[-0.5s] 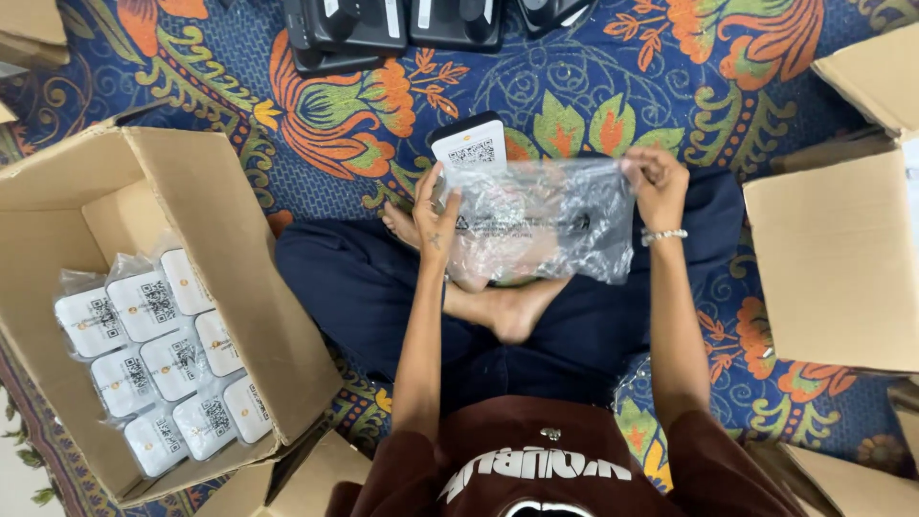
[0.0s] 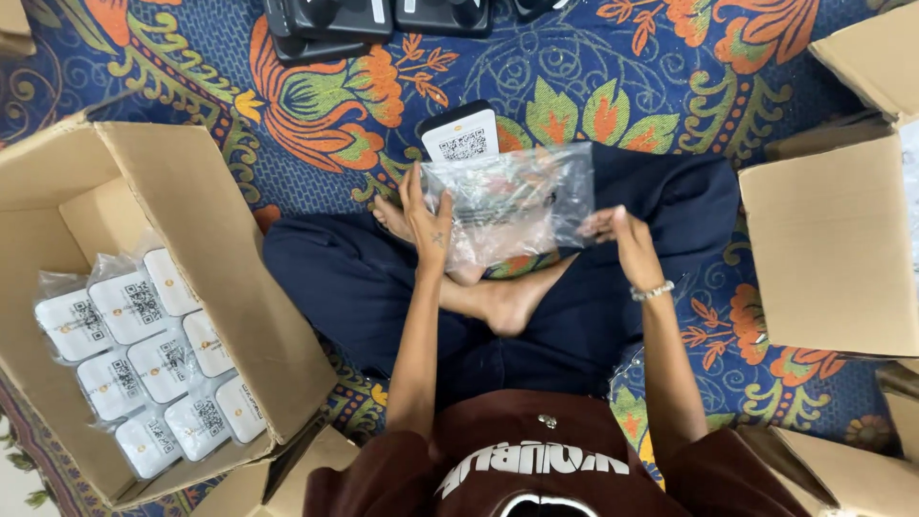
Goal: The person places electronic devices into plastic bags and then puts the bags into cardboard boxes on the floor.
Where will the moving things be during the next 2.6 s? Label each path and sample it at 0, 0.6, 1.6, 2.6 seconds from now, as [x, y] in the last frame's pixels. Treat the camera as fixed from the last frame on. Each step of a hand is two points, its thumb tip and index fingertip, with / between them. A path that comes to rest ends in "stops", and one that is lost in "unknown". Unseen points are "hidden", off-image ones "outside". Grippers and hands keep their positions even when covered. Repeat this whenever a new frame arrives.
clear plastic bag: [510, 208] [495, 225] [508, 284] [544, 269]
left hand: [448, 192]/[416, 164] [431, 254]/[423, 245] [404, 253]/[392, 271] [390, 276]/[400, 271]
right hand: [609, 216]/[595, 221] [581, 240]/[584, 232] [614, 230]/[617, 224] [660, 207]/[664, 202]

